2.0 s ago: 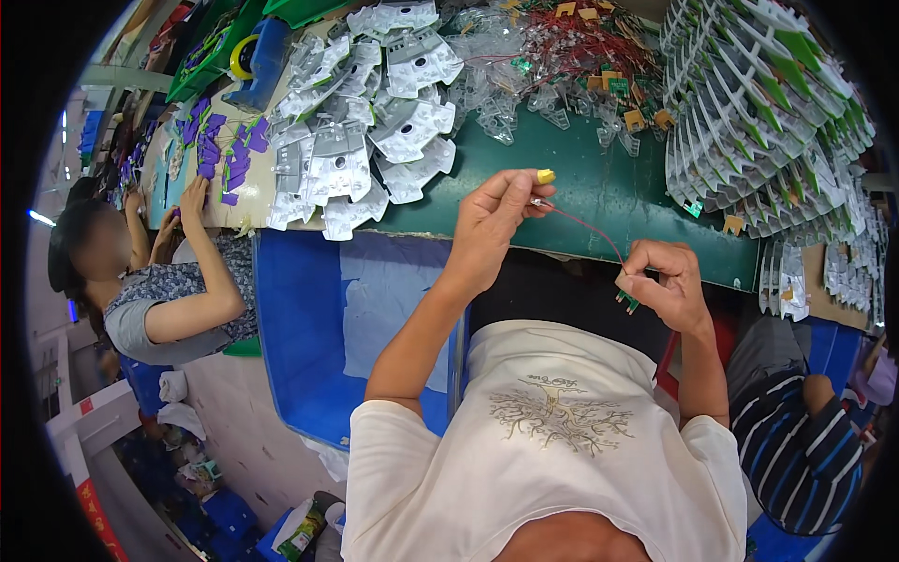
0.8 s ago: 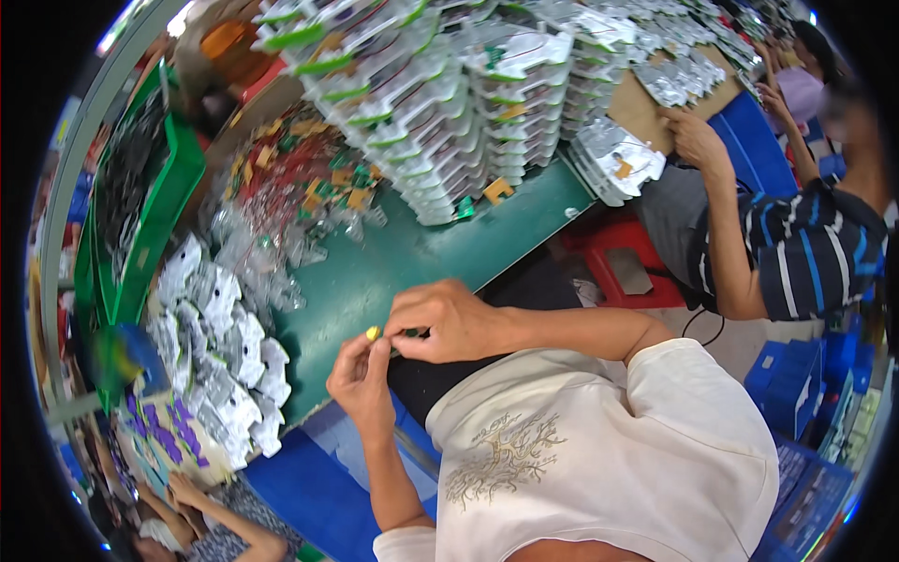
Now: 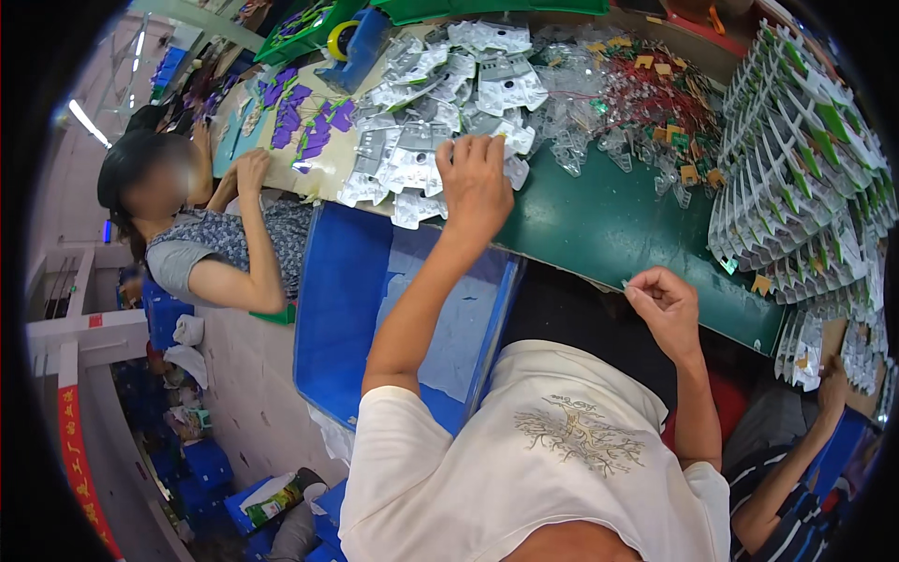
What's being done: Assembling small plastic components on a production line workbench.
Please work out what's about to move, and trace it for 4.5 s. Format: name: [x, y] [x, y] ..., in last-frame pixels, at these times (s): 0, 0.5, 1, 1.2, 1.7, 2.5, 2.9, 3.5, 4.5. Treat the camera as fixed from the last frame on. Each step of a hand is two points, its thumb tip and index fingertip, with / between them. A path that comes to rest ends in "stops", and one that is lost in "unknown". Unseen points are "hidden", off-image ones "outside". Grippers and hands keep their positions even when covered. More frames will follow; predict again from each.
white and grey plastic housing: [506, 163] [603, 248] [574, 265] [585, 260] [607, 271] [623, 284] [629, 283] stops
green circuit board with red wires: [618, 289] [658, 278] [654, 261] [653, 273] [681, 301] [653, 275] hidden hidden hidden
small clear plastic piece: hidden hidden hidden [559, 153] [585, 183] [631, 245] [632, 246] [638, 252] hidden
left hand: [495, 171]/[503, 144] [584, 285]/[597, 274] [537, 196]/[551, 184] [535, 153]/[554, 145] [542, 220]/[576, 210] [608, 273]/[616, 264] [614, 274]/[621, 265] [615, 274]/[650, 238] [618, 271]/[650, 237]
right hand: [628, 290]/[629, 288] [658, 279]/[659, 270] [585, 266]/[594, 269] [589, 265]/[600, 271] [622, 291]/[622, 287] [641, 270]/[649, 268] [639, 283]/[649, 269] [645, 287]/[652, 275] [649, 311]/[651, 294]

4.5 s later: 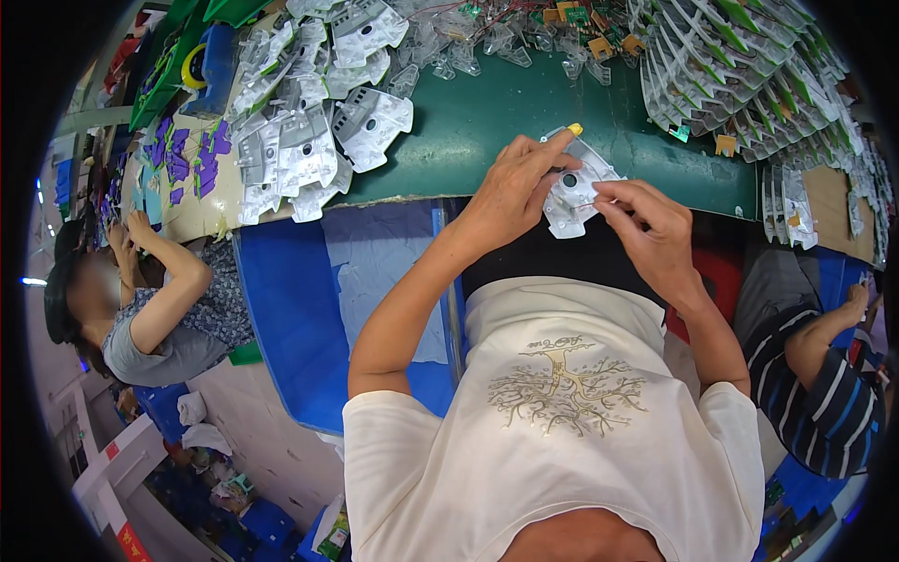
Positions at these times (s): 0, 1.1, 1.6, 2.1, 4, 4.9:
white and grey plastic housing: [575, 185] [807, 203] stops
white and grey plastic housing: [371, 125] [371, 125] [371, 125] [371, 125] [371, 125] [401, 131]
left hand: [553, 178]/[576, 128] [564, 178]/[577, 157] [521, 166]/[519, 153] [532, 173]/[527, 161] [529, 140]/[520, 121] [427, 167]/[423, 143]
right hand: [605, 210]/[600, 191] [816, 234]/[818, 229] [650, 176]/[653, 167] [443, 20]/[448, 14] [543, 145]/[541, 133] [574, 140]/[575, 138]

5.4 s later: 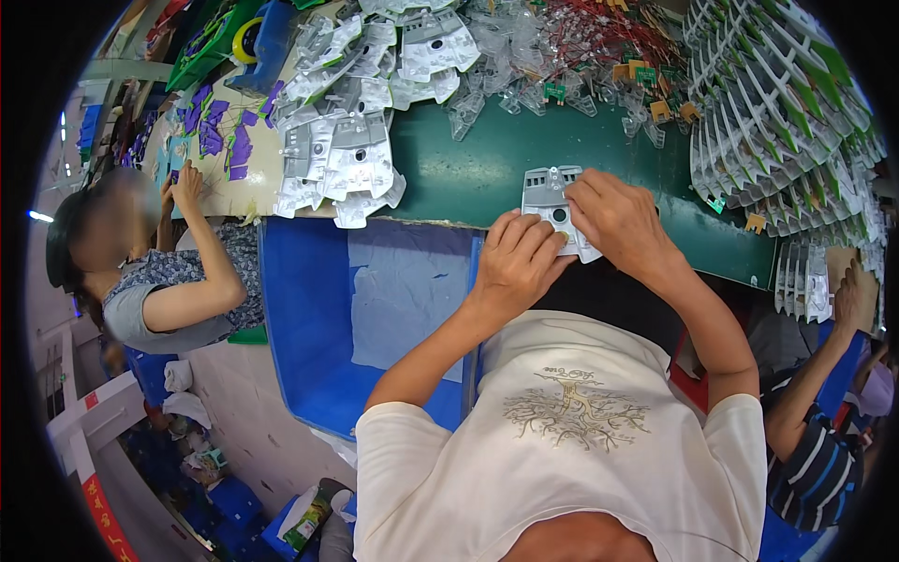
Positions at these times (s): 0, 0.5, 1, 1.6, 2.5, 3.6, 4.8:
white and grey plastic housing: [559, 212] [570, 231] [573, 235] [579, 239] [581, 239] [679, 276] [828, 283]
green circuit board with red wires: [628, 238] [659, 214] hidden hidden hidden hidden hidden
small clear plastic piece: hidden [495, 146] [511, 159] [576, 197] [577, 194] hidden hidden
left hand: [564, 257]/[560, 239] [479, 153]/[481, 137] [505, 193]/[501, 178] [550, 230]/[565, 216] [561, 234]/[594, 199] [560, 212]/[579, 186] outside
right hand: [577, 209]/[582, 205] [599, 233]/[585, 218] [604, 237]/[587, 220] [601, 235]/[590, 220] [606, 246]/[608, 228] [703, 295]/[711, 286] [587, 132]/[585, 114]

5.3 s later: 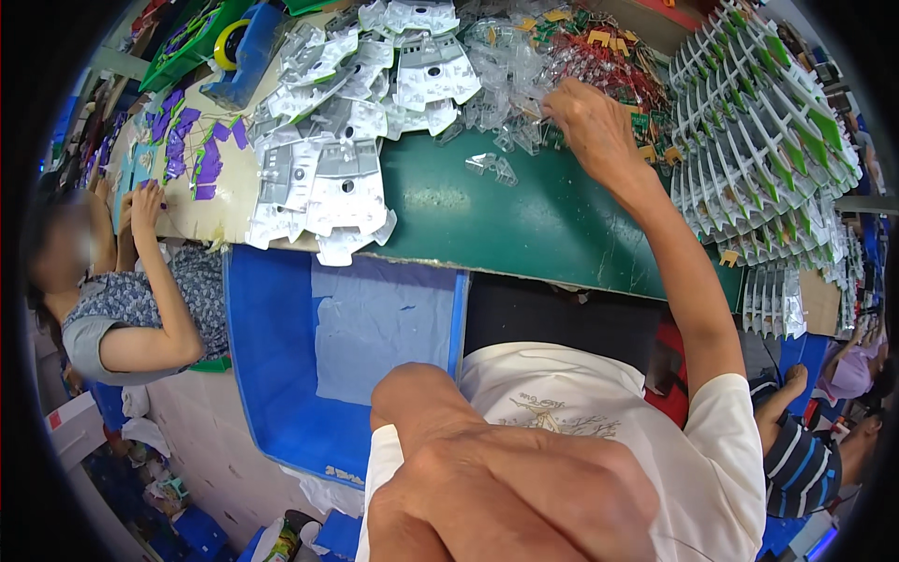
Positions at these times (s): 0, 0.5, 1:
green circuit board with red wires: [551, 115] [577, 142] [614, 167]
left hand: outside [556, 251]/[558, 231] [571, 195]/[570, 178]
right hand: [559, 112]/[555, 108] [621, 106]/[605, 105] [614, 187]/[612, 180]

